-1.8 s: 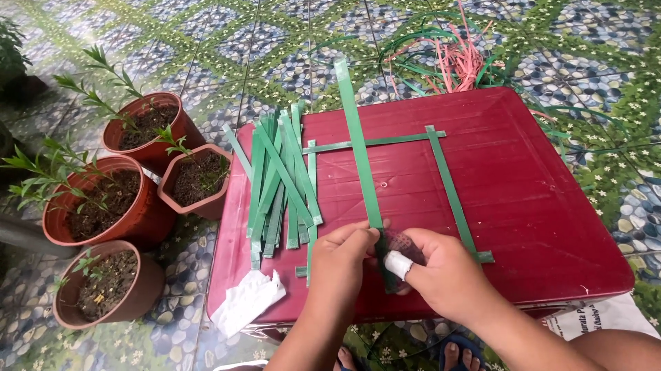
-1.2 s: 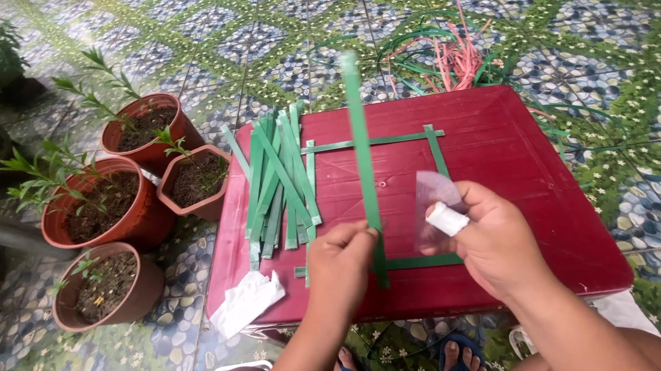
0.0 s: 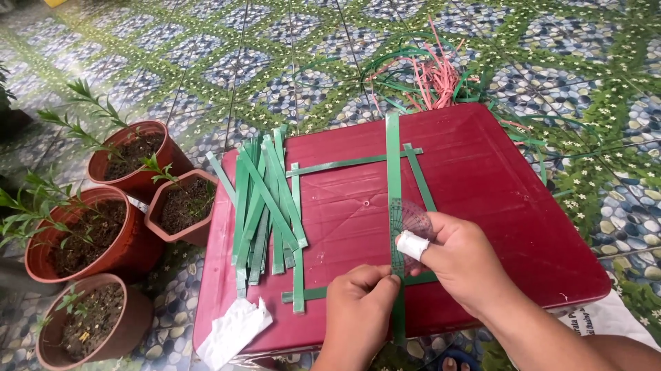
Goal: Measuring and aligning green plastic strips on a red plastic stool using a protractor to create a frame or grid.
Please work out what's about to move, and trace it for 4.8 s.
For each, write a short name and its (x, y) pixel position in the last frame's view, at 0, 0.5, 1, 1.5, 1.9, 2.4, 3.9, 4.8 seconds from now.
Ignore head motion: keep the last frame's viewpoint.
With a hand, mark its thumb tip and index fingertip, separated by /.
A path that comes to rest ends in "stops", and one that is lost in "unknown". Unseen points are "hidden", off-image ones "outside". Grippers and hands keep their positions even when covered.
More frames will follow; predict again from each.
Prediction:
green plastic strip: (396, 229) (396, 230) (373, 255) (363, 267) (356, 268) (389, 291) (398, 296) (400, 299)
clear plastic protractor: (412, 231) (412, 230) (389, 256) (382, 269) (379, 270) (420, 219) (413, 228) (413, 230)
left hand: (393, 280)/(404, 291) (395, 280)/(404, 296) (360, 252)/(376, 239) (353, 252)/(374, 241) (343, 255)/(366, 247) (386, 270)/(404, 267) (394, 279)/(393, 304) (397, 279)/(396, 305)
right hand: (399, 243)/(401, 243) (401, 245)/(400, 245) (373, 267)/(369, 266) (368, 283)/(368, 283) (369, 289)/(362, 279) (408, 236)/(404, 213) (400, 242)/(400, 241) (403, 246)/(399, 242)

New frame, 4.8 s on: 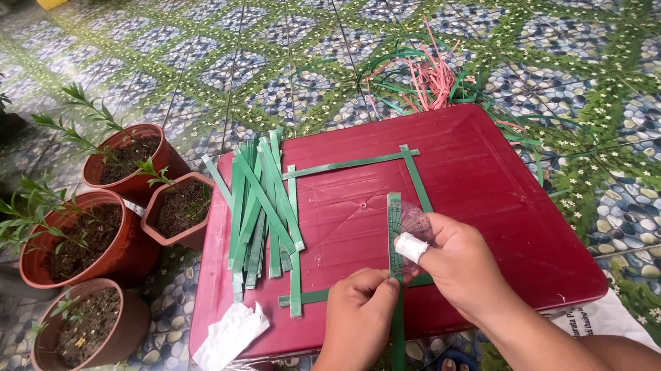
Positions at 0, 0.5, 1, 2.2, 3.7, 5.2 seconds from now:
green plastic strip: (398, 301) (398, 301) (393, 298) (356, 221) (410, 237) (377, 251)
clear plastic protractor: (410, 232) (411, 232) (423, 223) (405, 273) stops
left hand: (395, 281)/(393, 307) (399, 280)/(409, 297) (392, 275)/(409, 276) (294, 236)/(283, 230) (356, 254)/(348, 244) (368, 250)/(373, 249)
right hand: (400, 248)/(396, 244) (399, 246)/(395, 242) (425, 228)/(416, 216) (453, 221)/(441, 207) (422, 240)/(408, 237) (418, 256)/(403, 247)

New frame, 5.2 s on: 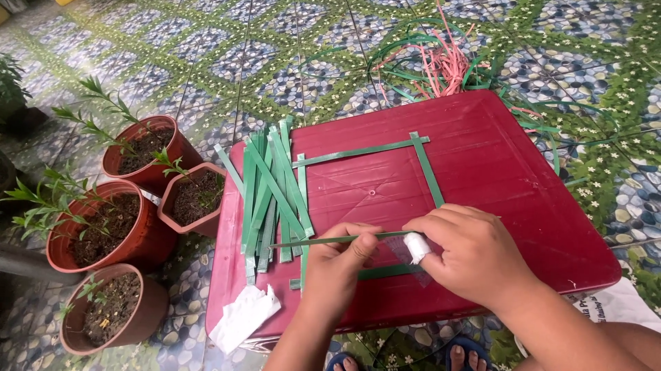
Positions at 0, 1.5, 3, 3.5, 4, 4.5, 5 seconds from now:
green plastic strip: (384, 235) (370, 234) (365, 217) (365, 211) (368, 221) (400, 227) (396, 236)
left hand: (375, 234)/(381, 234) (352, 225)/(376, 234) (330, 214)/(340, 213) (323, 210)/(331, 208) (343, 222)/(349, 212) (370, 236)/(371, 227) (376, 235)/(374, 232)
right hand: (425, 240)/(410, 231) (417, 236)/(411, 232) (450, 225)/(434, 212) (464, 209)/(449, 197) (445, 227)/(437, 213) (433, 234)/(415, 224) (421, 241)/(408, 235)

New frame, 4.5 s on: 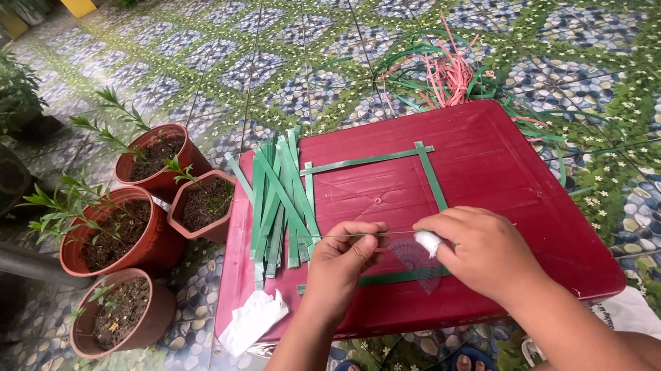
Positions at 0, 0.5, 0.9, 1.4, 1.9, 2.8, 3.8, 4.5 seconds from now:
green plastic strip: (405, 232) (401, 240) (396, 243) (386, 236) (398, 230) (393, 242) (389, 246) (377, 260)
left hand: (376, 240)/(376, 231) (382, 239)/(380, 236) (380, 235)/(386, 251) (383, 238)/(384, 238) (366, 236)/(371, 223) (385, 247)/(369, 254) (381, 246)/(370, 255) (391, 257)/(370, 265)
right hand: (437, 239)/(419, 229) (425, 246)/(413, 239) (417, 246)/(403, 237) (431, 251)/(413, 225) (438, 243)/(426, 222) (443, 240)/(423, 234) (427, 253)/(404, 238) (413, 260)/(401, 256)

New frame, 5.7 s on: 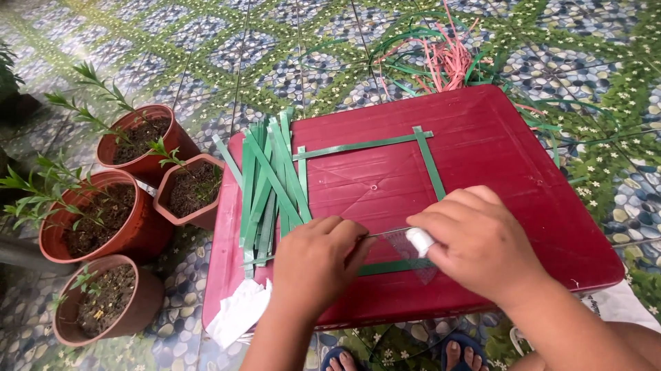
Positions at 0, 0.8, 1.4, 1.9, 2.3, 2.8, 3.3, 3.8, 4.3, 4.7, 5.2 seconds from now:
green plastic strip: (364, 238) (378, 209) (387, 206) (387, 203) (384, 203) (392, 198) (391, 200) (363, 211) (376, 222) (514, 156) (449, 181)
left hand: (375, 239)/(357, 244) (298, 226)/(296, 219) (300, 224)/(300, 220) (301, 224)/(298, 219) (298, 221)/(295, 216) (289, 208)/(290, 202) (283, 204)/(292, 203) (334, 205)/(340, 217) (368, 217)/(372, 236) (316, 209)/(316, 213) (320, 217)/(311, 215)
right hand: (430, 230)/(411, 225) (482, 206)/(470, 195) (495, 200)/(486, 191) (494, 200)/(485, 188) (494, 198)/(483, 189) (501, 192)/(479, 183) (497, 187)/(477, 182) (460, 238)/(450, 238) (428, 242)/(421, 243) (517, 176)/(521, 167) (466, 208)/(455, 196)

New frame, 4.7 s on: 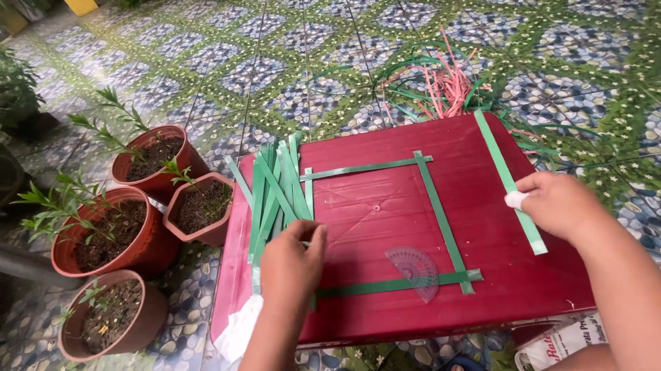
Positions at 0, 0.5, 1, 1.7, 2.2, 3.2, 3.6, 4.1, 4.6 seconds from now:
green plastic strip: (508, 181) (447, 204) (506, 185) (383, 252) (378, 257) (433, 220) (435, 225) (432, 226) (498, 181)
left hand: (322, 229)/(321, 233) (325, 236)/(317, 235) (318, 237)/(311, 236) (368, 250)/(373, 252) (375, 252)/(378, 264) (367, 245)/(375, 251) stops
right hand: (512, 201)/(516, 192) (464, 230)/(453, 218) (508, 204)/(511, 194) (406, 284)/(389, 270) (391, 284)/(388, 285) (453, 243)/(436, 230) (453, 244)/(441, 235) (451, 245)/(437, 236) (516, 196)/(503, 192)

